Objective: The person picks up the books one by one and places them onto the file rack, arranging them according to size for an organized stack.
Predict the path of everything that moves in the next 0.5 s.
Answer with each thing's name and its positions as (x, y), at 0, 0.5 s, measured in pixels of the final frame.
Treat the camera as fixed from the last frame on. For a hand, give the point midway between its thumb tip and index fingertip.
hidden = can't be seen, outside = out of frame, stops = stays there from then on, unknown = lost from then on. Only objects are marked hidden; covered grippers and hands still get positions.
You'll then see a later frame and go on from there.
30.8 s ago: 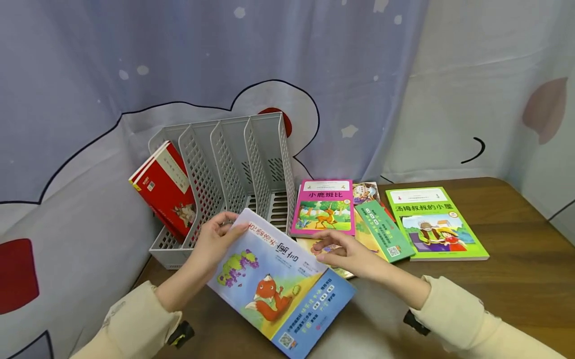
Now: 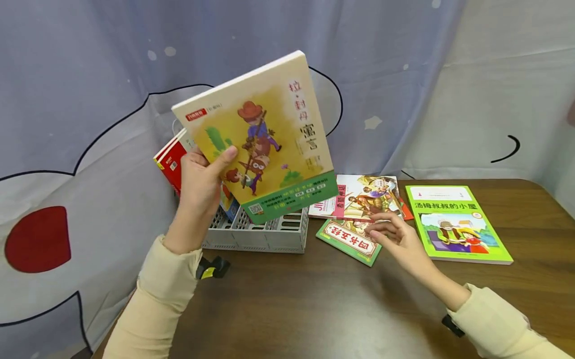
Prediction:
yellow and green book with donkey rider cover: (261, 143) (179, 78)
left hand: (230, 140) (159, 86)

